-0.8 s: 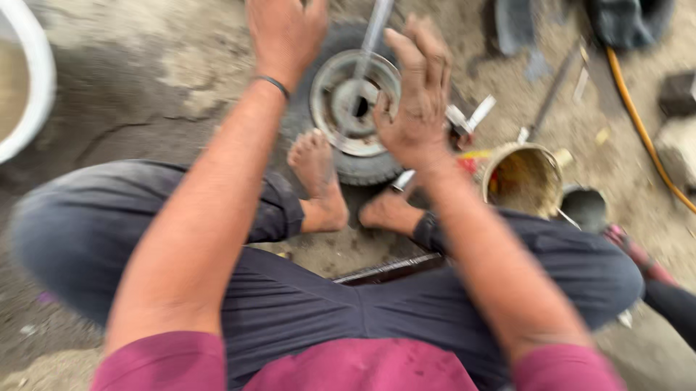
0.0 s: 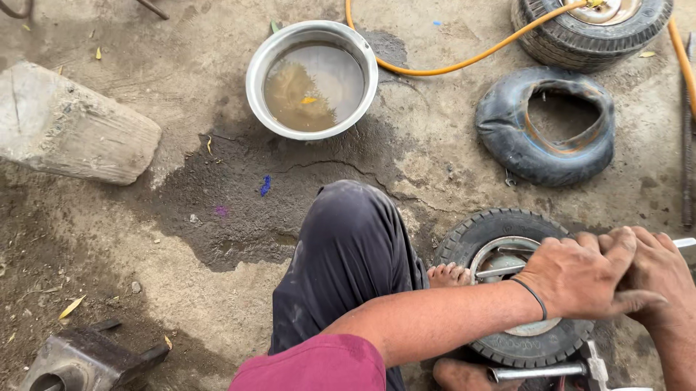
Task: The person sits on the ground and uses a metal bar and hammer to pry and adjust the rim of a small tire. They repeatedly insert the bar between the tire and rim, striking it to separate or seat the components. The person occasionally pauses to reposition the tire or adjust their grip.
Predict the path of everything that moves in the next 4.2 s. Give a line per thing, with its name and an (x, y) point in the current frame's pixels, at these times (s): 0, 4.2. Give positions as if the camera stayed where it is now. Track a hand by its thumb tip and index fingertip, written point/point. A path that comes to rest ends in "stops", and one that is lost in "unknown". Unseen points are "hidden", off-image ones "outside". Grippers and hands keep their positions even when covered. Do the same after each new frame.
metal T-handle socket wrench: (593, 261) (595, 276)
left hand: (652, 311)/(618, 236) (613, 283)/(650, 268)
right hand: (604, 276)/(601, 249) (538, 316)/(540, 318)

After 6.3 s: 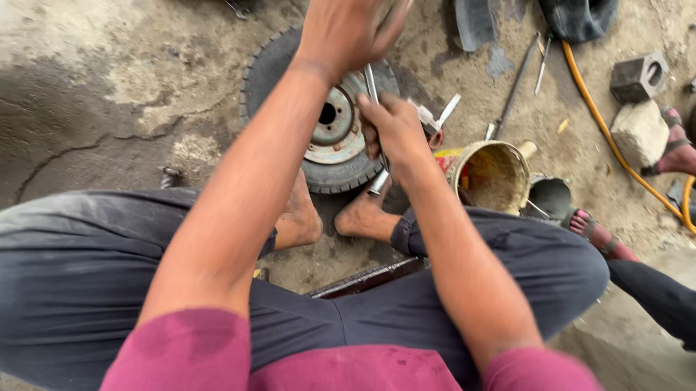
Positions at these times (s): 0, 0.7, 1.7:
metal T-handle socket wrench: (370, 78) (423, 28) (412, 59)
right hand: (363, 91)/(368, 112) (434, 73)/(444, 89) (399, 70)/(401, 101)

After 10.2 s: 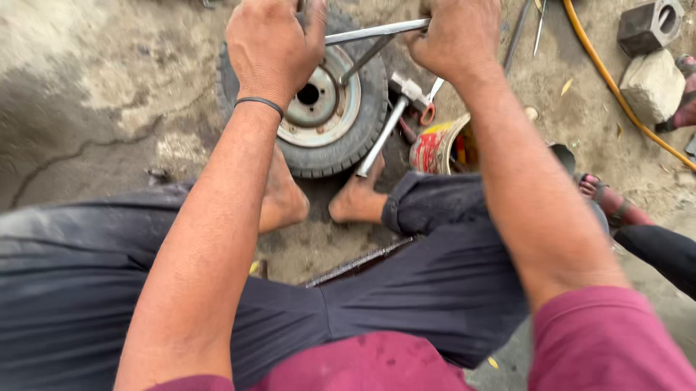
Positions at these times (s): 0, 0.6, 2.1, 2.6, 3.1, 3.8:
metal T-handle socket wrench: (386, 30) (399, 21) (403, 33) (384, 60) (407, 4) (382, 84)
left hand: outside/(295, 5) outside unknown
right hand: (407, 25)/(428, 9) (413, 24)/(411, 18) (411, 77)/(414, 91) (381, 93)/(367, 125) (458, 59)/(467, 45) outside

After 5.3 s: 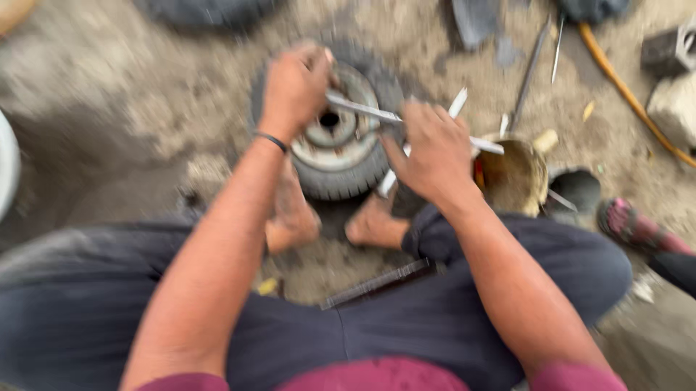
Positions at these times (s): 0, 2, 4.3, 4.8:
metal T-handle socket wrench: (391, 118) (382, 120) (377, 92) (367, 104)
left hand: (329, 53)/(329, 65) (330, 8)/(319, 24) unknown
right hand: (392, 133)/(415, 118) (395, 174)/(427, 174) (399, 146)/(405, 162) (323, 154)/(323, 159)

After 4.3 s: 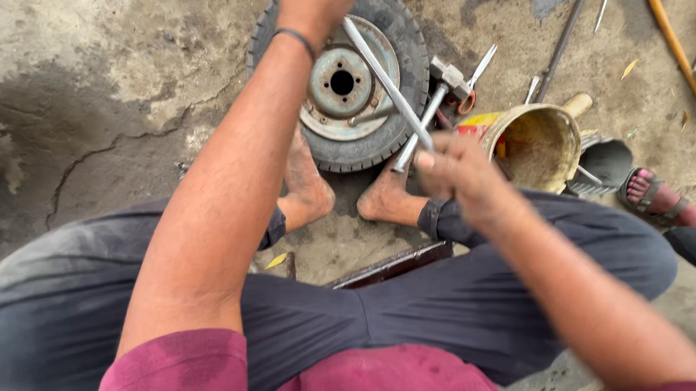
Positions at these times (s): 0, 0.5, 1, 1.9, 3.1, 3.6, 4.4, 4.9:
metal T-handle socket wrench: (391, 89) (375, 91) (376, 90) (357, 76) (402, 97) (412, 53) (405, 64) (403, 72)
right hand: (414, 157)/(419, 172) (325, 158)/(325, 161) (414, 144)/(433, 117) (368, 95)/(412, 69) (403, 89)/(416, 85) (403, 60)/(420, 59) (389, 71)/(416, 71) (392, 79)/(420, 84)

